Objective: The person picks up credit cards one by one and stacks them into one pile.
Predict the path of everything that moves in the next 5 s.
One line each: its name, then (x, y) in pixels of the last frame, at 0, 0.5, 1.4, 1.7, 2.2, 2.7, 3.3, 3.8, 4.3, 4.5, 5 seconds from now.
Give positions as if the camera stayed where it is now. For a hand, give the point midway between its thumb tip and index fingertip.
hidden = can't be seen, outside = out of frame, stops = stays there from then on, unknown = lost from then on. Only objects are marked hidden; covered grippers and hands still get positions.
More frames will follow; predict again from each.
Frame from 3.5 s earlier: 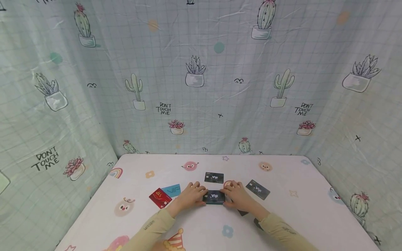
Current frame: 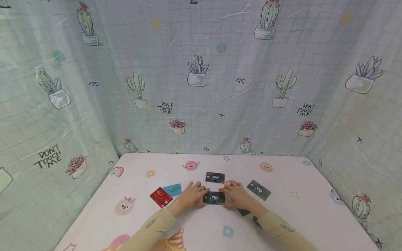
left hand: (207, 198) (208, 195) (205, 187) (206, 183) (208, 179) (208, 177) (210, 178) stops
right hand: (219, 199) (219, 195) (222, 187) (223, 184) (223, 180) (221, 178) stops

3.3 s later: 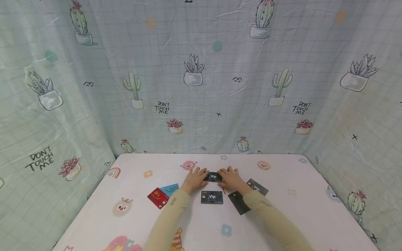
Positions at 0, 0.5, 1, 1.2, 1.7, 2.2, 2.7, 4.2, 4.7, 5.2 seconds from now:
black VIP card: (213, 177) (213, 177) (213, 178) (213, 178) (213, 178) (213, 178) (214, 179) (214, 184) stops
left hand: (207, 178) (207, 178) (208, 178) (208, 178) (209, 178) (209, 179) (209, 179) (209, 185) (209, 186) (208, 190)
right hand: (216, 178) (215, 178) (215, 179) (215, 179) (216, 179) (216, 180) (216, 181) (216, 185) (218, 186) (219, 188)

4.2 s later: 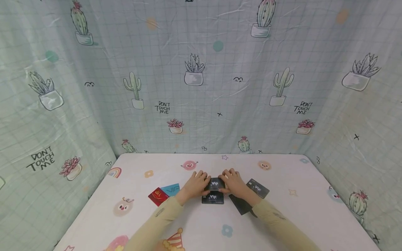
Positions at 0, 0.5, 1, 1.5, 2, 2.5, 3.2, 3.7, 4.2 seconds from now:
black VIP card: (215, 184) (216, 185) (216, 187) (215, 190) (213, 193) (213, 194) stops
left hand: (209, 185) (210, 186) (209, 189) (207, 192) (206, 195) (206, 197) stops
right hand: (217, 184) (219, 186) (219, 188) (219, 191) (219, 194) (220, 196) stops

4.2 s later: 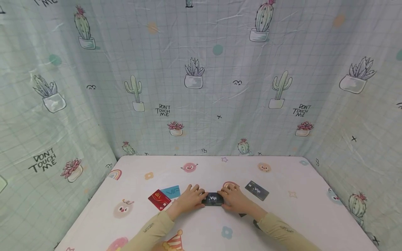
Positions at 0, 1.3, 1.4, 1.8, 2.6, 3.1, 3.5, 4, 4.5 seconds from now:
plain black chip card: (242, 214) (242, 214) (242, 214) (242, 214) (242, 214) (242, 214) (242, 214) (242, 214) (237, 203)
left hand: (206, 201) (205, 201) (205, 201) (206, 201) (207, 202) (210, 201) (215, 202) (222, 202) (228, 202)
right hand: (218, 200) (218, 201) (218, 201) (219, 201) (225, 202) (231, 202) (233, 203) (237, 202) (239, 205)

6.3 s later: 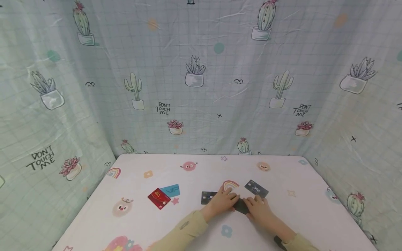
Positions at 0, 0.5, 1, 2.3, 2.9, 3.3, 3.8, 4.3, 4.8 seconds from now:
plain black chip card: (241, 206) (241, 207) (242, 206) (242, 206) (242, 206) (241, 205) (238, 205) (234, 202) (227, 201)
left hand: (237, 204) (236, 204) (236, 204) (235, 204) (235, 204) (234, 205) (231, 205) (227, 202) (220, 202)
right hand: (244, 209) (244, 210) (244, 209) (244, 208) (244, 208) (244, 208) (241, 207) (236, 203) (230, 202)

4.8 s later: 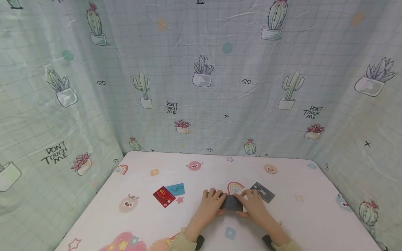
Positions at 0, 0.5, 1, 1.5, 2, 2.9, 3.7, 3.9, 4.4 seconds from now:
plain black chip card: (232, 203) (225, 202) (220, 201) (218, 199) stops
left hand: (224, 204) (217, 203) (213, 202) (210, 200) stops
right hand: (234, 204) (228, 203) (226, 201) stops

